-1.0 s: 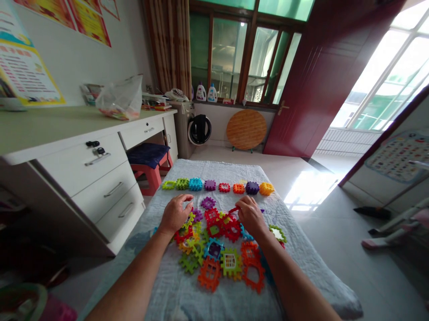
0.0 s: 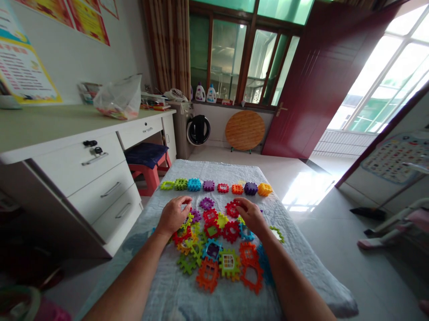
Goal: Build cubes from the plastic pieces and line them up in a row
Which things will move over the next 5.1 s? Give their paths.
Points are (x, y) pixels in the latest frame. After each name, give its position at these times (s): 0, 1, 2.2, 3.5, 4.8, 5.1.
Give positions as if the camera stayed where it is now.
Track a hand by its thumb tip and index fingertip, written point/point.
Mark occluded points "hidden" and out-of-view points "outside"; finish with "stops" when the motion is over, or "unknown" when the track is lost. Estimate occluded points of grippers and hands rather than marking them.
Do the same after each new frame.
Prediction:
red square piece: (232, 210) (233, 211) (232, 209) (222, 185) stops
red frame piece: (212, 230) (212, 230) (212, 230) (212, 230) (217, 210) (217, 212)
right hand: (237, 208)/(233, 202) (234, 218)/(236, 210) (233, 216)/(233, 199) (226, 192)/(225, 178) (229, 216)/(220, 211) (235, 208)/(228, 203)

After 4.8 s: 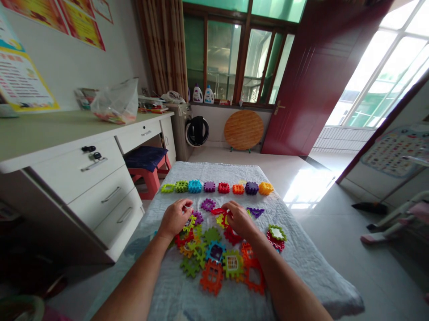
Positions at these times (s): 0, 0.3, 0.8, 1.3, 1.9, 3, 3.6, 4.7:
red frame piece: (219, 211) (219, 213) (217, 215) (235, 212) (235, 214) (235, 213) (231, 192) (223, 186)
right hand: (231, 216)/(221, 212) (237, 208)/(230, 203) (223, 218)/(219, 218) (242, 202)/(236, 200) (233, 218)/(235, 205) (233, 219)/(235, 202) (231, 199)/(229, 183) (225, 191)/(223, 178)

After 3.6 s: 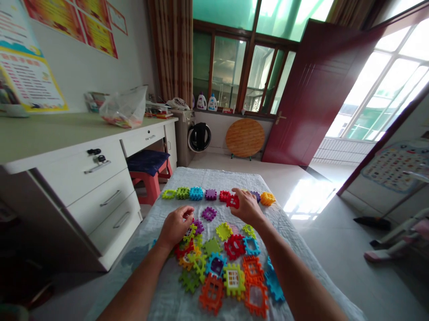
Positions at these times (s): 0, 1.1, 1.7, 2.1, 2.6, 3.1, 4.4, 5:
red frame piece: (233, 202) (225, 195) stops
solid lime green piece: (225, 231) (225, 231) (223, 230) (224, 221) (226, 228) (224, 225) (212, 225) (213, 226)
lime green window piece: hidden hidden hidden (190, 233) (188, 232) (188, 227) (210, 229) hidden
left hand: (192, 214)/(195, 211) (192, 215)/(195, 212) (195, 216)/(199, 213) (195, 217)/(198, 213) (193, 223)/(192, 219) (189, 236)/(194, 219) (213, 235)/(214, 210) (211, 237)/(215, 220)
right hand: (233, 208)/(231, 192) (226, 199)/(224, 186) (228, 235)/(223, 225) (230, 221)/(226, 219) (223, 236)/(223, 224) (226, 233)/(223, 212) (217, 229)/(215, 211) (230, 219)/(227, 208)

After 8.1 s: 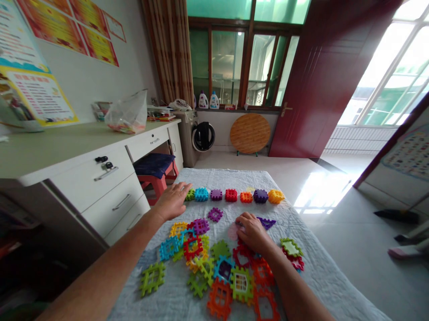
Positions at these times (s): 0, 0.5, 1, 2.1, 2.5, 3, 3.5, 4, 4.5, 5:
purple square piece: (215, 214) (215, 214) (215, 216) (232, 213) (226, 223) (227, 224) (228, 218) (215, 191) stops
purple window piece: (200, 226) (200, 226) (202, 225) (226, 226) (226, 228) hidden hidden hidden hidden hidden
left hand: (182, 204)/(192, 185) (202, 225)/(208, 215) (201, 232)/(204, 216) (209, 217)/(210, 205) (201, 215)/(202, 207) (199, 214)/(201, 206) stops
right hand: (240, 231)/(235, 225) (235, 228)/(232, 222) (219, 231)/(217, 225) (238, 222)/(232, 208) (227, 232)/(225, 215) (222, 232)/(226, 212) (226, 228)/(224, 206) (214, 197)/(214, 182) (215, 196)/(216, 179) (231, 238)/(225, 221)

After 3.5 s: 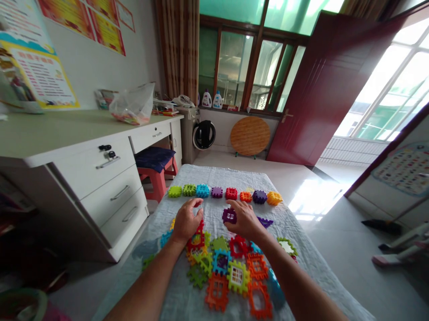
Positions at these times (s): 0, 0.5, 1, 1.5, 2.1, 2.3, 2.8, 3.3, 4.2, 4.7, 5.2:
purple square piece: (229, 216) (217, 189) stops
blue frame piece: (222, 261) (222, 261) (222, 261) (222, 261) (227, 231) (229, 231) (231, 227) (246, 228) stops
orange window piece: (217, 292) (217, 292) (217, 292) (217, 292) (217, 292) (217, 292) (217, 292) (218, 281) (218, 268) (219, 262) (219, 262)
lime green grid piece: (238, 276) (238, 276) (238, 276) (238, 276) (238, 276) (238, 276) (238, 276) (238, 276) (232, 256) (226, 249) (226, 249)
orange square piece: (257, 267) (257, 267) (257, 267) (257, 267) (257, 267) (257, 267) (257, 267) (257, 267) (257, 253) (219, 235) (219, 235)
green frame piece: (287, 246) (287, 246) (287, 246) (287, 246) (287, 246) (287, 246) (287, 246) (287, 246) (287, 246) (287, 246) (280, 239)
left hand: (200, 209)/(203, 202) (199, 209)/(203, 202) (199, 209)/(202, 202) (199, 210)/(202, 204) (198, 208)/(200, 203) (200, 209)/(202, 204) (207, 304)/(213, 237) (218, 266)/(230, 239) (270, 305)/(267, 288) (294, 306)/(295, 287) (292, 278)/(289, 263)
right hand: (227, 225)/(226, 204) (215, 195)/(216, 180) (216, 194)/(218, 177) (232, 234)/(227, 218) (230, 226)/(227, 218) (222, 244)/(222, 219) (233, 228)/(233, 210) (252, 225)/(251, 213) (272, 215)/(269, 209) (275, 213)/(271, 217) (268, 217)/(264, 220)

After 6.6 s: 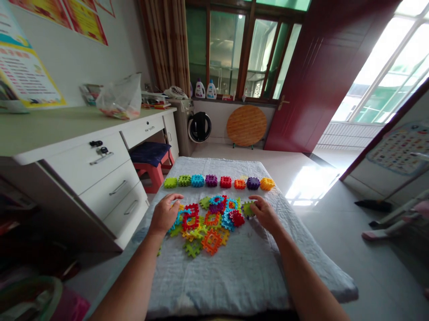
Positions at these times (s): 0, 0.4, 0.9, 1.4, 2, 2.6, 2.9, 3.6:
solid green piece: (206, 202) (206, 202) (208, 202) (203, 194) (223, 212) (223, 211) (222, 208) (186, 176)
left hand: (178, 200)/(182, 198) (197, 208)/(199, 202) (206, 207)/(207, 197) (201, 201)/(200, 189) (218, 223)/(227, 203) (218, 220)/(223, 210) (217, 216)/(221, 206) (182, 182)/(186, 174)
right hand: (250, 205)/(248, 201) (254, 205)/(252, 196) (248, 212)/(247, 198) (230, 222)/(222, 203) (245, 209)/(243, 196) (252, 206)/(249, 195) (250, 207)/(248, 196) (246, 209)/(243, 200)

